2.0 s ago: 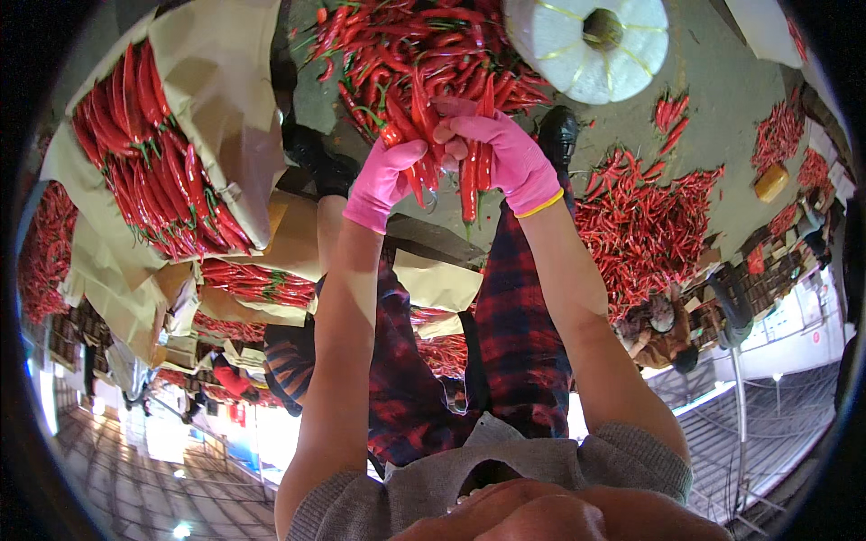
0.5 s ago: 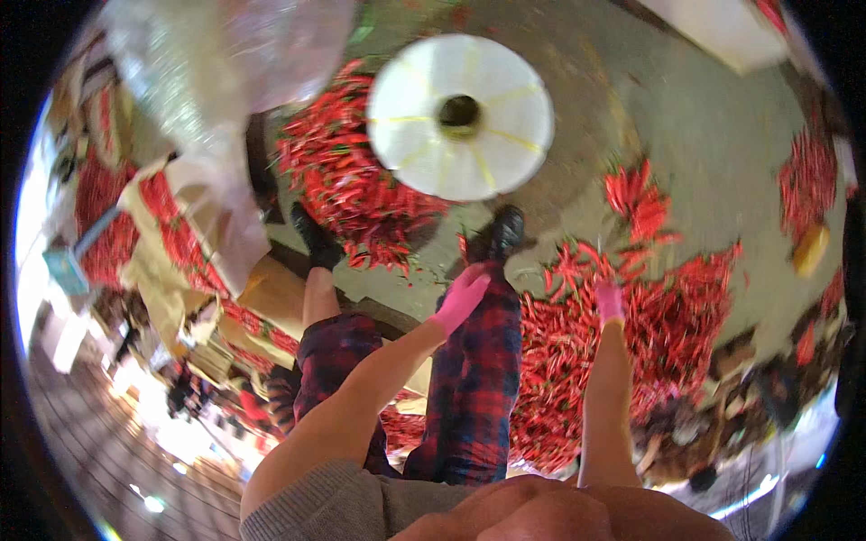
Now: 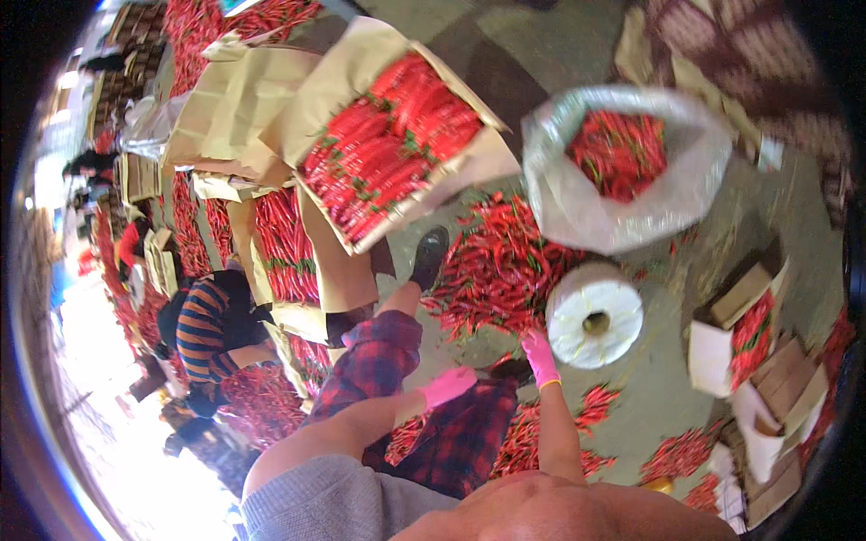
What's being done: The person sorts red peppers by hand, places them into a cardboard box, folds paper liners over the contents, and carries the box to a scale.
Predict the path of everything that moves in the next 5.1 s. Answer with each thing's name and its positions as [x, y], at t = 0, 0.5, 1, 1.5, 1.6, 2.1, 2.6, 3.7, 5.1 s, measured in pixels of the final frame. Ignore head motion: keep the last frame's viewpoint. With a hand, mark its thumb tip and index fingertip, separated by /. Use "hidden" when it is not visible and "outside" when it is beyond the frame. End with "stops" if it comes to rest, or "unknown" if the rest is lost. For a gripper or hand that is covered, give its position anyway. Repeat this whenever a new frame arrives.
small bunch of long red peppers: hidden hidden hidden hidden [443, 114] [458, 88] [404, 254] [393, 260] [460, 323]
long red pepper: hidden hidden hidden hidden hidden hidden hidden [436, 105] [525, 344]
left hand: [473, 377]/[476, 372] [474, 360]/[475, 350] [474, 359]/[480, 353] [467, 354]/[476, 349] [466, 353]/[475, 348] [457, 325]/[466, 315] [406, 239]/[412, 234] [404, 248]/[406, 239] [451, 328]/[460, 321]
right hand: [523, 340]/[527, 329] [519, 224]/[527, 210] [445, 106]/[434, 95] [456, 100]/[449, 99] [456, 99]/[450, 99] [488, 79]/[482, 73] [458, 145]/[446, 132] [453, 101]/[447, 96] [507, 359]/[530, 349]

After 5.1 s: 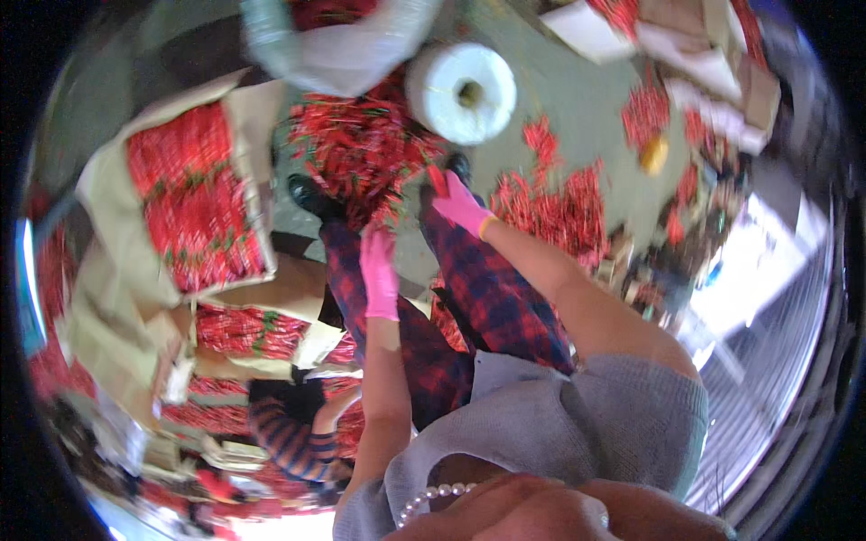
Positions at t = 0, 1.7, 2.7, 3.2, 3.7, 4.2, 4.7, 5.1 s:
paper-lined crate of red peppers: [196, 196] [201, 225] [204, 212] [201, 216] [205, 221] [198, 217] [193, 218] [199, 211]
left hand: [378, 236]/[378, 222] [279, 292]/[276, 292] [235, 220]/[208, 222] [241, 217]/[208, 221] [218, 255]/[194, 264] [224, 214]/[195, 215] [229, 185]/[203, 176] [227, 185]/[203, 177]
right hand: [438, 204]/[445, 178] [245, 43]/[240, 20] [248, 164]/[244, 159] [245, 187]/[244, 178] [248, 195]/[239, 193] [217, 132]/[197, 98] [225, 146]/[189, 120] [239, 116]/[225, 117]

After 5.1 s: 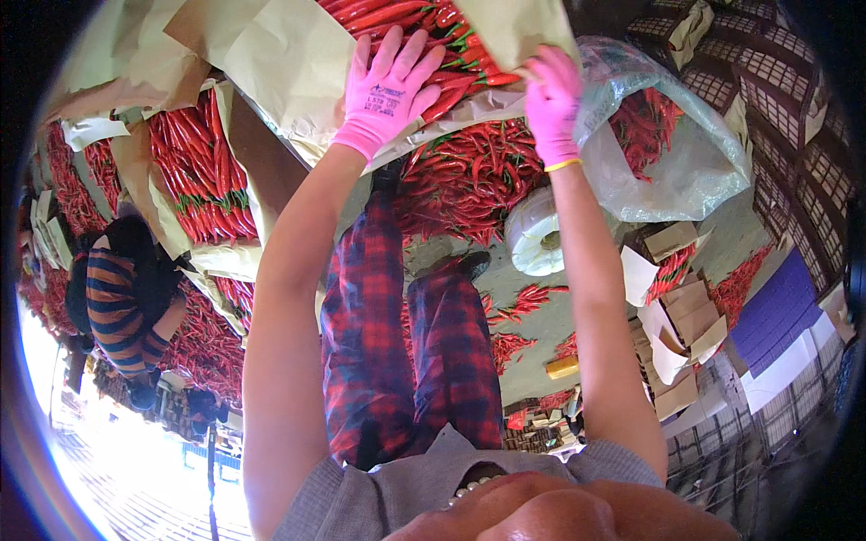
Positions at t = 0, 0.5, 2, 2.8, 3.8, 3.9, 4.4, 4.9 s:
paper-lined crate of red peppers: [406, 65] [407, 68] [380, 48] [358, 49] [375, 32] [373, 39] [381, 28] [381, 28]
left hand: [437, 88]/[441, 49] [441, 88]/[448, 52] [319, 94]/[314, 61] [267, 98]/[268, 96] [351, 88]/[354, 80] [351, 85]/[351, 76] [348, 133]/[343, 99] [355, 208]/[376, 205]
right hand: [531, 78]/[531, 65] [467, 100]/[469, 88] [548, 2]/[522, 4] [377, 52]/outside outside outside [578, 5]/[588, 19] [612, 54]/[601, 67]

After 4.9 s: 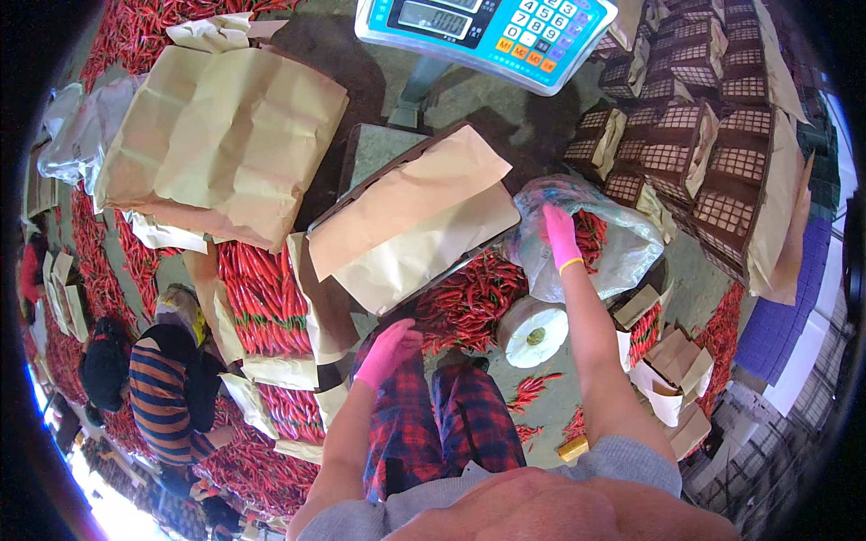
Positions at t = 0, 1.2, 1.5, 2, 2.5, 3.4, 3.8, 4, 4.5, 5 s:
paper-lined crate of red peppers: [413, 216] [416, 270] [464, 378] [571, 490] [620, 460] [747, 301] [764, 263] [769, 255] [751, 238] [741, 236]
left hand: [405, 327]/[414, 325] [313, 299]/[314, 307] [321, 378]/[313, 369] [598, 485]/[594, 486] [664, 441]/[658, 438] [779, 279]/[777, 279] [788, 237]/[787, 239] [791, 230]/[788, 230] [765, 223]/[763, 224] [758, 219]/[757, 220]
right hand: [546, 204]/[542, 211] [506, 244]/[505, 240] [543, 388]/[537, 386] [572, 510]/[572, 505] [601, 503]/[599, 500] [746, 345]/[743, 345] [771, 298]/[769, 298] [777, 289]/[775, 290] [768, 253]/[765, 254] [757, 250]/[755, 252]

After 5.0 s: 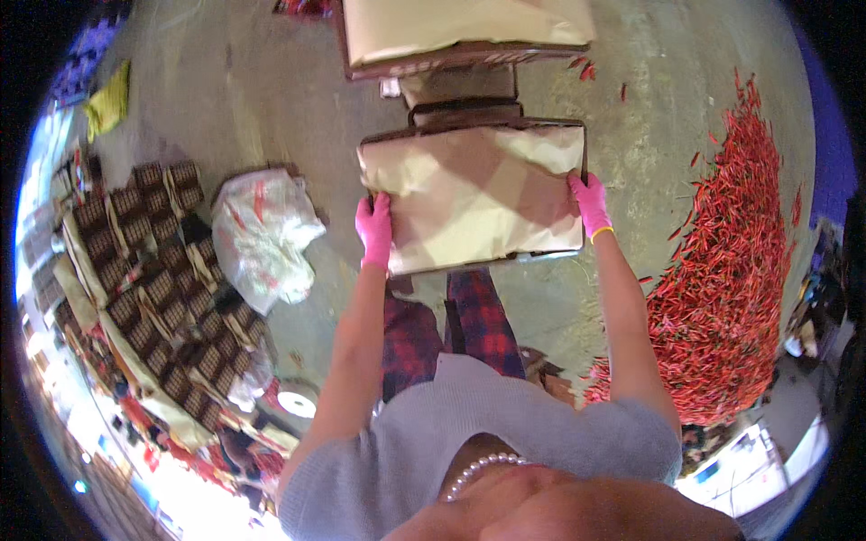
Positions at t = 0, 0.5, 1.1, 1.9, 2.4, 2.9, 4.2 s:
paper-lined crate of red peppers: [474, 193] [512, 160] hidden hidden hidden hidden hidden
paper-lined crate of red peppers: [365, 392] [365, 392] [365, 392] [366, 390] [364, 392] [346, 408] [286, 492]
left hand: [385, 194]/[383, 203] [350, 276]/[344, 267] [366, 412]/[371, 406] [407, 399]/[412, 397] [408, 403]/[404, 396] [393, 417]/[389, 407] [307, 510]/[307, 507]
right hand: [571, 177]/[573, 182] [628, 201]/[626, 200] [292, 254]/[296, 250] [320, 375]/[324, 365] [318, 380]/[328, 374] [308, 397]/[306, 394] [257, 470]/[262, 467]

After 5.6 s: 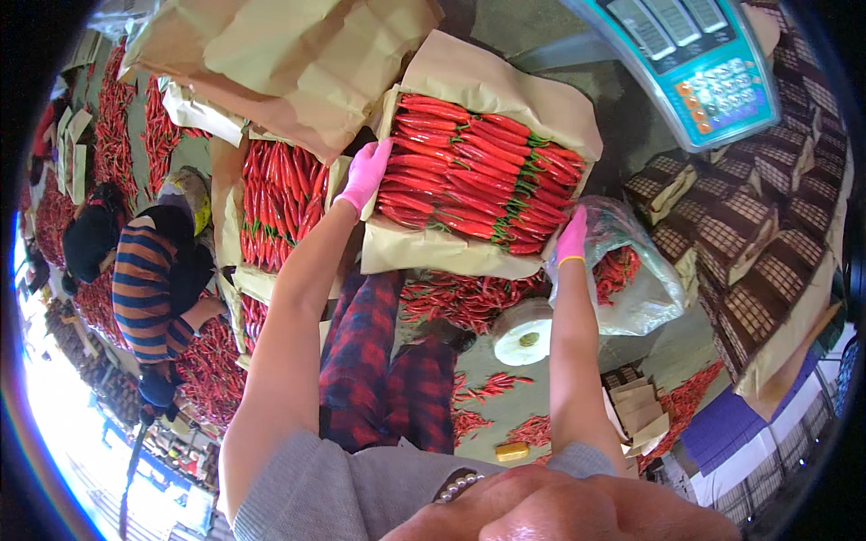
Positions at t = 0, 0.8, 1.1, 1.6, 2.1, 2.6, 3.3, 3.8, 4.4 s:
large creased brown paper sheet: [291, 57] [278, 37] [285, 34] [289, 26] [319, 34] [313, 41] stops
left hand: [388, 140]/[387, 146] [330, 65]/[299, 31] [293, 58]/[287, 36] [231, 33]/[222, 12] [306, 10]/outside [271, 30]/[261, 33] [231, 84]/[237, 66] [415, 332]/[420, 320] [440, 335]/[444, 324]
right hand: [583, 206]/[570, 201] [498, 334]/[495, 338] [481, 318]/[477, 324] [489, 320]/[485, 325] [504, 330]/[500, 337] [491, 338]/[488, 342] [482, 334]/[482, 334] [465, 351]/[463, 344] [517, 248]/[526, 231]

